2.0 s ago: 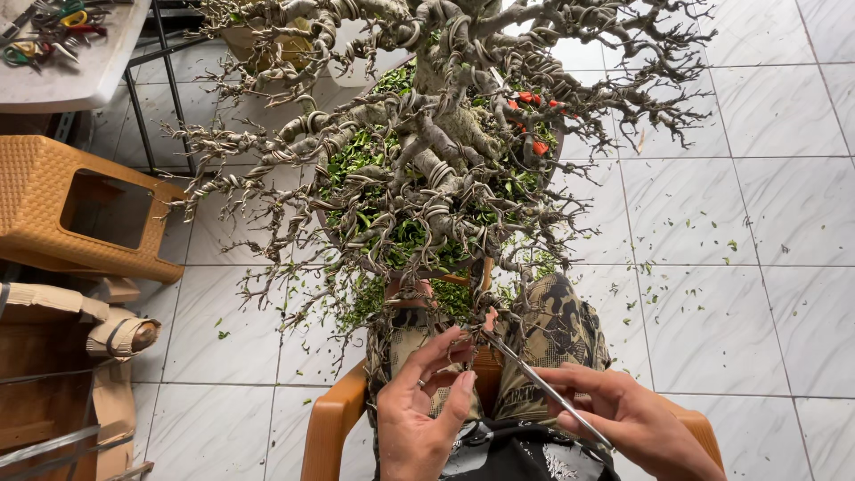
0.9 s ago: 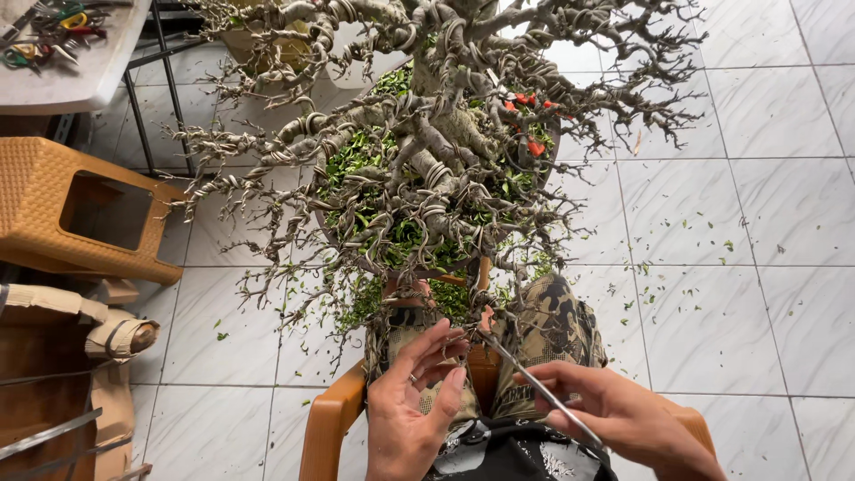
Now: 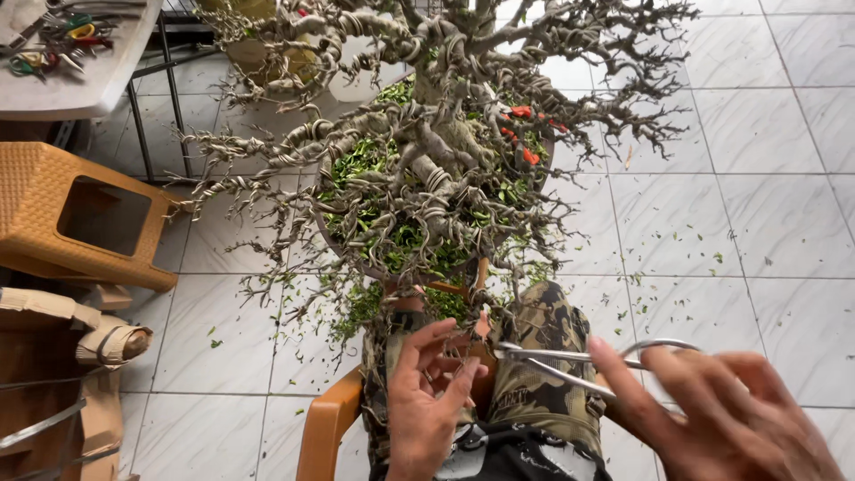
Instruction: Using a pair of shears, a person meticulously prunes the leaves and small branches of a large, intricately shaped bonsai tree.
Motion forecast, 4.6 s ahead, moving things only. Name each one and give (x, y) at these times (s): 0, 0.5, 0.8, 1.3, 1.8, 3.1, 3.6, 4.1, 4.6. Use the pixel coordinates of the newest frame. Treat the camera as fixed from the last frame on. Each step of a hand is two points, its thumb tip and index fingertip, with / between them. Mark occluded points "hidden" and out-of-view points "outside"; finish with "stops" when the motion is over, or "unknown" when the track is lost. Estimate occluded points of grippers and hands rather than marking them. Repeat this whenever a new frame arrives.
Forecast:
long silver bonsai shears: (585, 367) (571, 360) (569, 361) (569, 368) (574, 379) (530, 360) (548, 353) (552, 354) (555, 358)
left hand: (474, 366)/(453, 324) (474, 368)/(459, 331) (476, 370)/(458, 333) (474, 378)/(458, 329) (470, 375)/(461, 335) (454, 370)/(452, 332) (469, 368)/(466, 344) (478, 366)/(468, 343) (483, 362)/(469, 337)
right hand: (607, 476)/(599, 349) (616, 379)/(538, 346) (617, 357)/(528, 349) (606, 363)/(539, 358) (621, 426)/(598, 346) (598, 383)/(541, 341) (601, 361)/(534, 340) (596, 384)/(544, 346) (592, 388)/(519, 349)

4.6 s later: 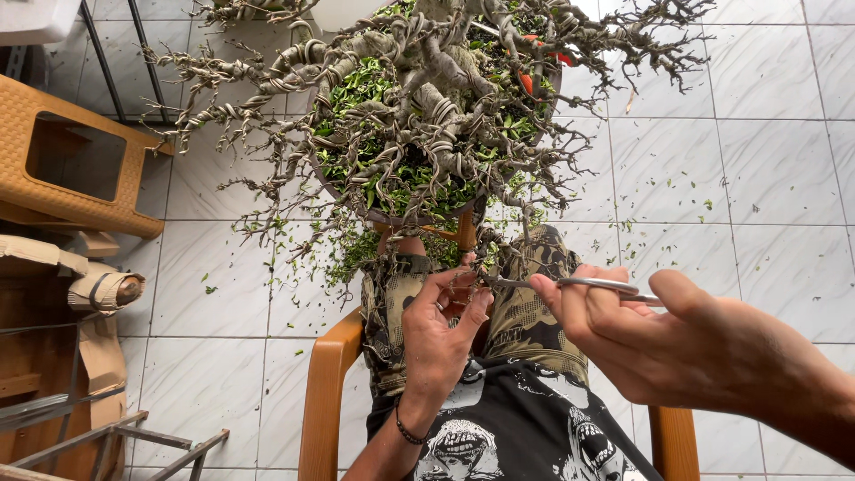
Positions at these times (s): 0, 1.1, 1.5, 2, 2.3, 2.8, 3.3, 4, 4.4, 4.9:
long silver bonsai shears: (568, 285) (531, 320) (528, 321) (524, 325) (522, 325) (517, 333) (535, 336) (563, 325) (559, 315) (559, 310)
left hand: (488, 294)/(474, 272) (475, 292)/(476, 279) (476, 290)/(473, 275) (480, 293)/(476, 280) (473, 286)/(474, 275) (474, 298)/(474, 281) (480, 315)/(472, 310) (518, 292)/(494, 269) (500, 284)/(493, 266) (498, 281)/(494, 265)
right hand: (603, 312)/(532, 277) (541, 361)/(550, 307) (537, 361)/(549, 306) (526, 368)/(547, 314) (523, 369)/(548, 315) (529, 368)/(534, 338) (539, 373)/(537, 337) (575, 366)/(564, 337) (568, 347)/(554, 323) (575, 342)/(561, 324)

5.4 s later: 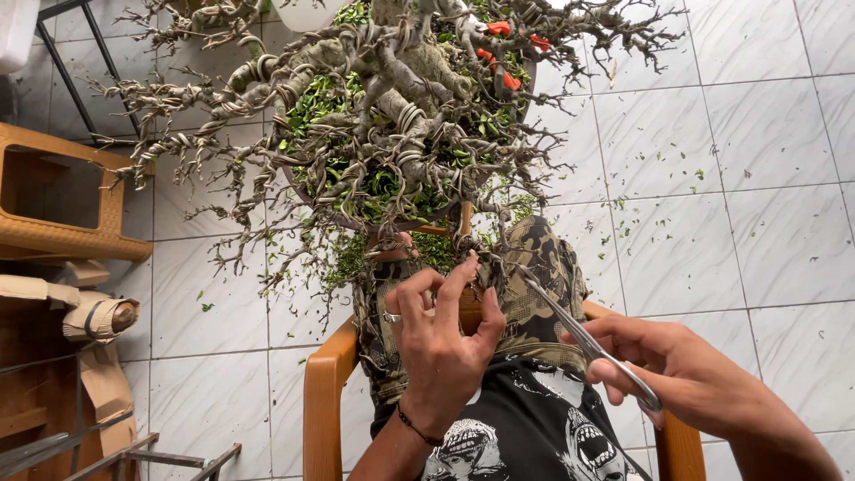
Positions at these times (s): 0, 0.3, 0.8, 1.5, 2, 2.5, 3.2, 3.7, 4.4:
long silver bonsai shears: (580, 335) (558, 338) (566, 351) (547, 335) (549, 333) (549, 325) (574, 313) (580, 297) (602, 282)
left hand: (491, 292)/(471, 261) (486, 283)/(472, 260) (494, 272)/(488, 256) (476, 262)/(478, 264) (476, 264)/(478, 263) (477, 269)/(475, 262) (470, 288)/(468, 279) stops
right hand: (593, 368)/(561, 341) (561, 366)/(539, 349) (571, 374)/(541, 358) (548, 358)/(534, 339) (546, 352)/(529, 349) (541, 350)/(542, 334) (592, 353)/(602, 292) (603, 327)/(592, 269) (631, 329)/(620, 252)

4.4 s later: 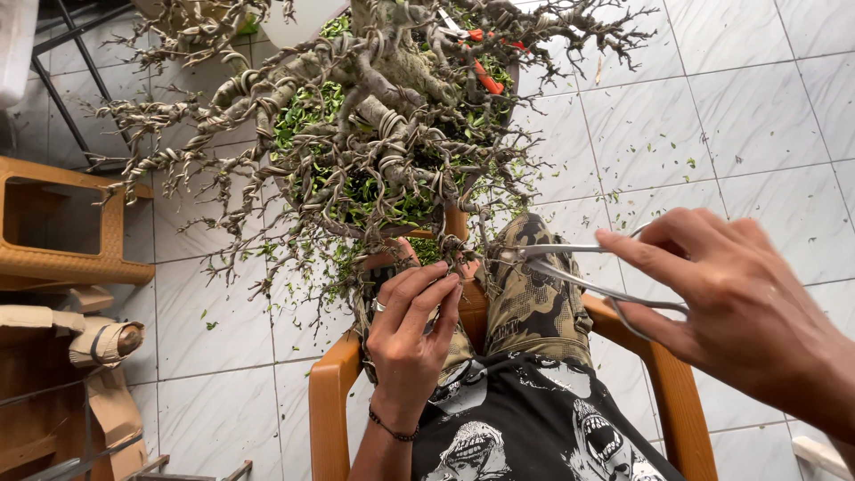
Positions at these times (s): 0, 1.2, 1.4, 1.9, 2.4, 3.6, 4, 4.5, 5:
long silver bonsai shears: (585, 267) (554, 258) (560, 262) (544, 229) (538, 214) (554, 224) (459, 168) (458, 163) (459, 170)
right hand: (616, 311)/(599, 236) (581, 291)/(557, 242) (586, 285)/(559, 255) (583, 262)/(536, 206) (591, 239)/(531, 189) (535, 191)/(513, 200) (529, 214)/(558, 260) (511, 192)/(502, 223) (529, 197)/(561, 249)

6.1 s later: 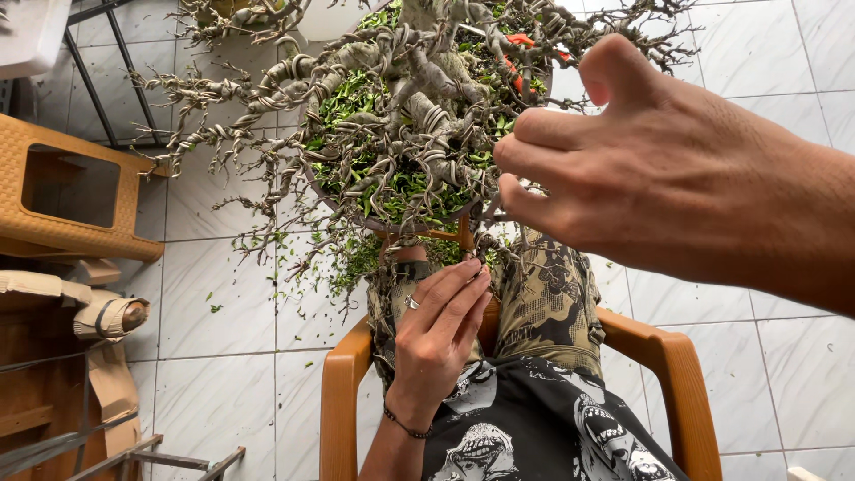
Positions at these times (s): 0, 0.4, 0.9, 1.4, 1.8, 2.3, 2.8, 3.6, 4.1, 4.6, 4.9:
long silver bonsai shears: (497, 203) (503, 167) (528, 236) (652, 207) (650, 325) (596, 329) (563, 300) (585, 316) (596, 292) (585, 274) (565, 331)
left hand: (487, 293)/(487, 274) (483, 296)/(470, 278) (484, 306)/(463, 283) (491, 311)/(460, 270) (540, 317)/(506, 263) (558, 311)/(541, 252) (554, 332)/(549, 272) (551, 316)/(554, 275) (553, 320)/(555, 291) (556, 329)/(543, 292) (552, 309)/(558, 292)
right hand: (574, 172)/(543, 177) (590, 218)/(562, 226) (545, 281)/(588, 259) (678, 226)/(663, 177) (652, 364)/(651, 299) (625, 336)/(556, 346) (593, 296)/(516, 305) (604, 335)/(532, 342) (631, 288)/(539, 300) (614, 271)/(544, 281) (579, 345)/(547, 353)

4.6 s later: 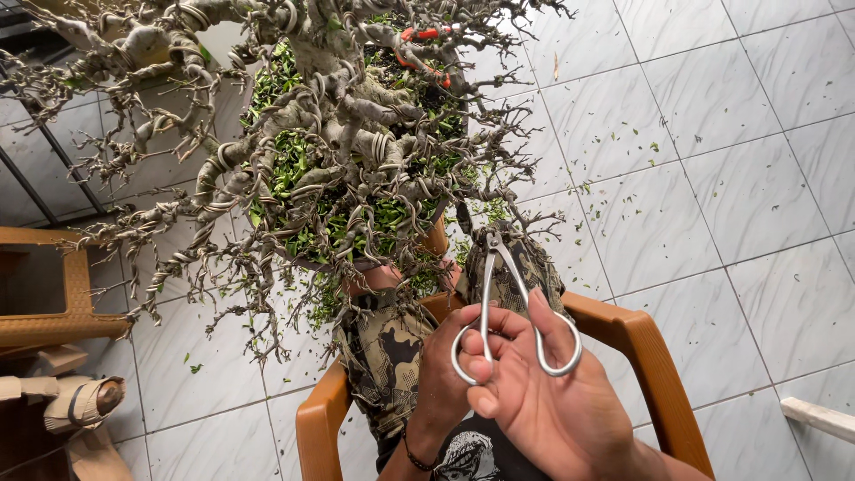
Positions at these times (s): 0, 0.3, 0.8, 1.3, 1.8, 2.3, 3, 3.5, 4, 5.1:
long silver bonsai shears: (508, 302) (505, 358) (534, 327) (505, 323) (485, 320) (505, 323) (549, 344) (540, 321) (527, 318) (517, 304)
left hand: (501, 354)/(486, 314) (494, 334)/(499, 313) (494, 335)/(484, 289) (469, 385)/(467, 370) (464, 332)/(460, 291) (478, 334)/(472, 275) (509, 344)/(475, 277) stops
right hand: (535, 294)/(470, 317) (519, 372)/(493, 384) (565, 315)/(492, 341) (545, 325)/(456, 326) (528, 323)/(438, 303) (549, 328)/(460, 336) (541, 375)/(523, 326) (532, 353)/(516, 319) (516, 341)/(508, 309) (513, 339)/(518, 312)

